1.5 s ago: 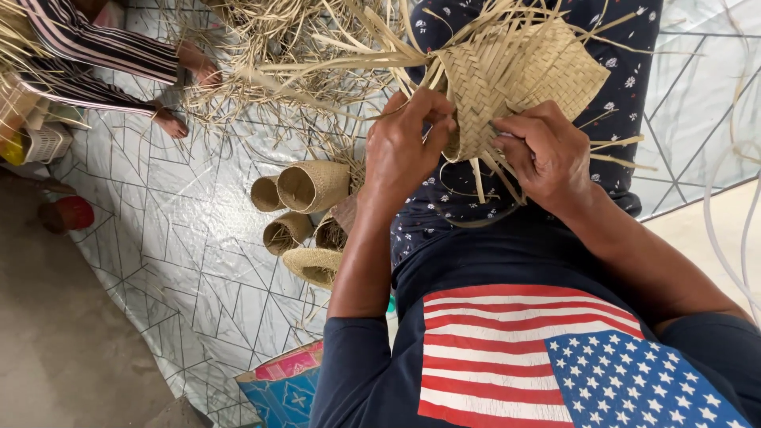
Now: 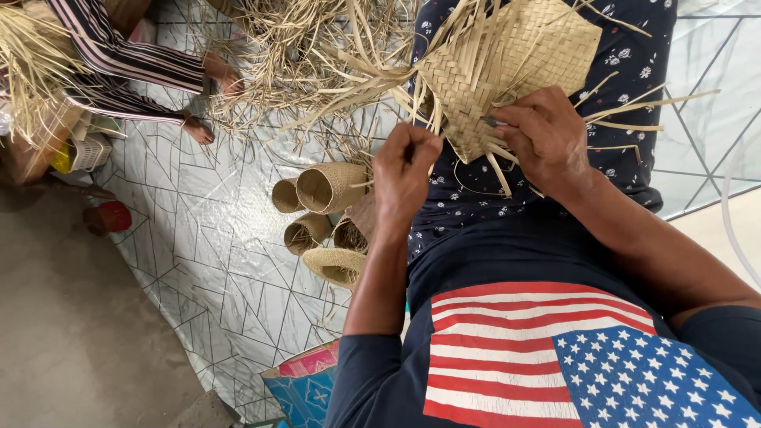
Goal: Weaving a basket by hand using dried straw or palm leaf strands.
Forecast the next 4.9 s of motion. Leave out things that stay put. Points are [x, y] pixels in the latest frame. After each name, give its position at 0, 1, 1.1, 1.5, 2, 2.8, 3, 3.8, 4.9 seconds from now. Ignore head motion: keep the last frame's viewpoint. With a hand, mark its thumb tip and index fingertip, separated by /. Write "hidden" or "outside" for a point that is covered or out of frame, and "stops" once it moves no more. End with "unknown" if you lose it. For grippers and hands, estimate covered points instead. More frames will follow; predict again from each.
partly woven straw basket: [505, 65] [508, 67] [509, 67] [509, 67] [510, 68] [514, 72] [516, 74] [521, 84] [521, 76]
left hand: [433, 139]/[431, 144] [445, 108]/[435, 103] [452, 108]/[438, 104] [457, 119]/[459, 90] [448, 110]/[441, 103] [455, 106]/[448, 113] [454, 109]/[445, 103] [465, 130]/[458, 123] [357, 137]/[366, 128]
right hand: [495, 118]/[493, 107] [495, 123]/[494, 112] [495, 123]/[492, 112] [494, 129]/[495, 117] [502, 128]/[501, 116] [511, 130]/[489, 131] [517, 140]/[496, 133] [523, 175]/[509, 154] [525, 160]/[511, 142]

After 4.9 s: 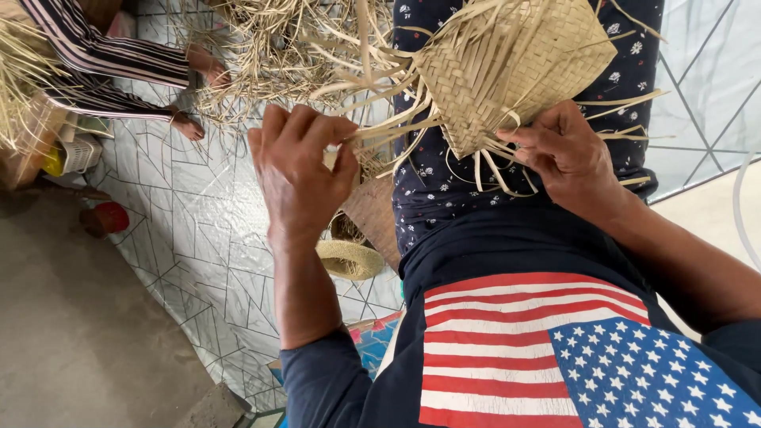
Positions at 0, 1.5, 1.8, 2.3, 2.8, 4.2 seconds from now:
partly woven straw basket: [509, 65] [497, 62] [493, 60] [497, 71] [500, 64] [504, 68]
left hand: [340, 138]/[349, 129] [432, 94]/[419, 82] [426, 92]/[412, 75] [423, 79]/[425, 73] [425, 75]/[428, 74] [438, 87]/[434, 90]
right hand: [518, 151]/[502, 134] [629, 173]/[592, 155] [703, 189]/[667, 183] [715, 147]/[675, 155] [652, 229]/[626, 220] [513, 139]/[481, 118]

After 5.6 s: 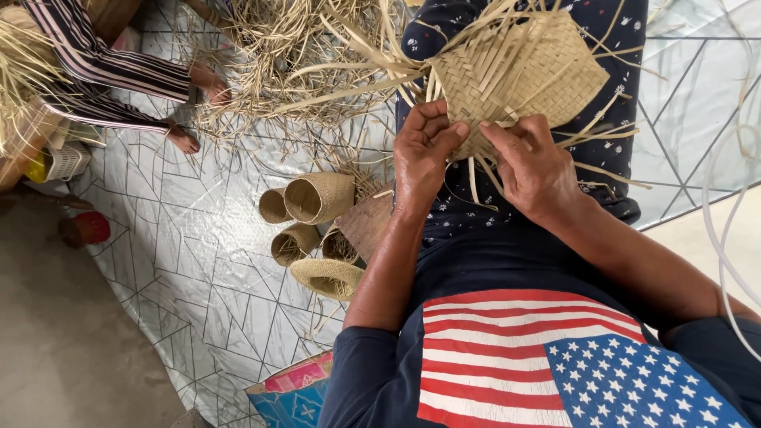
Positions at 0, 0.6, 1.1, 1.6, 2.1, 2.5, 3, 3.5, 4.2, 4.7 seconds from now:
partly woven straw basket: [514, 76] [507, 77] [494, 81] [500, 78] [499, 78] [507, 74] stops
small metal weaving tool: hidden hidden [499, 127] [499, 128] [486, 143] [490, 137] [489, 133] [488, 136] stops
left hand: [465, 127]/[450, 104] [452, 114]/[456, 121] [444, 119]/[440, 109] [447, 127]/[438, 113] [439, 173]/[441, 160] [448, 241]/[447, 210] [441, 127]/[437, 133] stops
right hand: [496, 141]/[482, 121] [496, 140]/[491, 128] [502, 130]/[511, 118] [501, 131]/[510, 119] [494, 144]/[496, 130] [499, 136]/[497, 132] [501, 129]/[500, 123] [494, 137]/[493, 127] [494, 141]/[493, 131] [489, 145]/[488, 138]

